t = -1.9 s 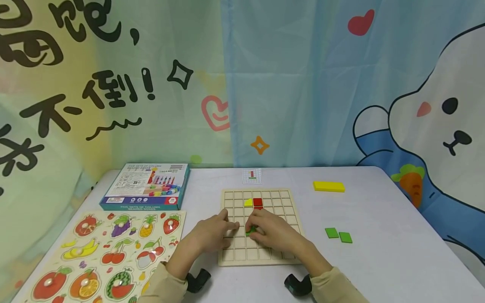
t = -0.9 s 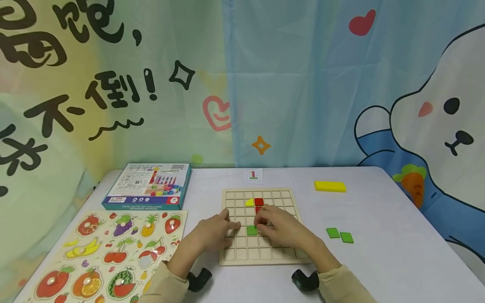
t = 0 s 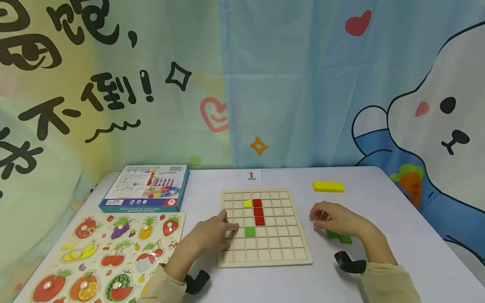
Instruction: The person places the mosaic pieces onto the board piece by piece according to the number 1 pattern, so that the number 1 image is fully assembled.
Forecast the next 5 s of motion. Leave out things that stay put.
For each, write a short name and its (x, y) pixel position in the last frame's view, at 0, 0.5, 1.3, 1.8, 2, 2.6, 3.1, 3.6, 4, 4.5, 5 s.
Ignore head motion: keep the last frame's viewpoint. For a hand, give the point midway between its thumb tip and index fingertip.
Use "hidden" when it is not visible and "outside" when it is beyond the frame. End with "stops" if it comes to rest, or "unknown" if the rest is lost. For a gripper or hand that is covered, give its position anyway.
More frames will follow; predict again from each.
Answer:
green square mosaic tile: (331, 234) (331, 234) (328, 232) (324, 224) (320, 222) (300, 215) (288, 218) (278, 223) (267, 228) (262, 231) (260, 231)
right hand: (315, 220) (328, 226) (330, 229) (329, 226) (325, 223) (307, 216) (294, 220) (284, 223) (275, 227) (269, 229) (268, 229)

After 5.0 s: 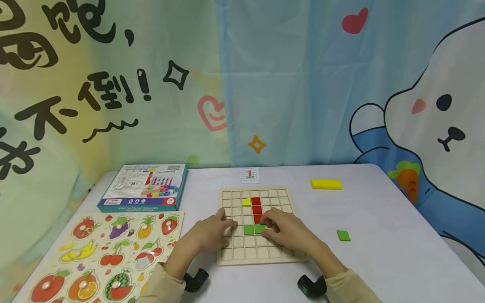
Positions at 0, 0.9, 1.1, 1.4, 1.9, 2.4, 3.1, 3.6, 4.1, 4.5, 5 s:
green square mosaic tile: (343, 236) (343, 236) (343, 236) (343, 236) (343, 236) (343, 236) (329, 227) (324, 221) (312, 216) (306, 215) (297, 210)
right hand: (267, 227) (269, 222) (273, 222) (282, 220) (307, 223) (340, 229) (331, 226) (326, 221) (316, 215) (309, 213) (300, 209)

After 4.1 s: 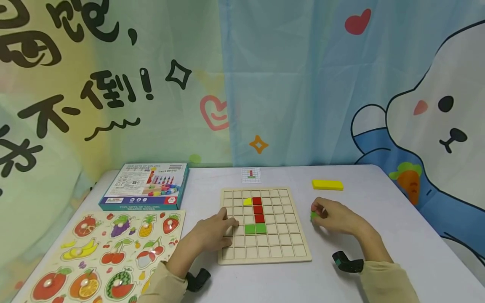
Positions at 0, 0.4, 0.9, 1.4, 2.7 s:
green square mosaic tile: (314, 216) (308, 215) (298, 210) (286, 218) (271, 228)
right hand: (317, 215) (310, 213) (301, 209) (288, 216) (275, 228)

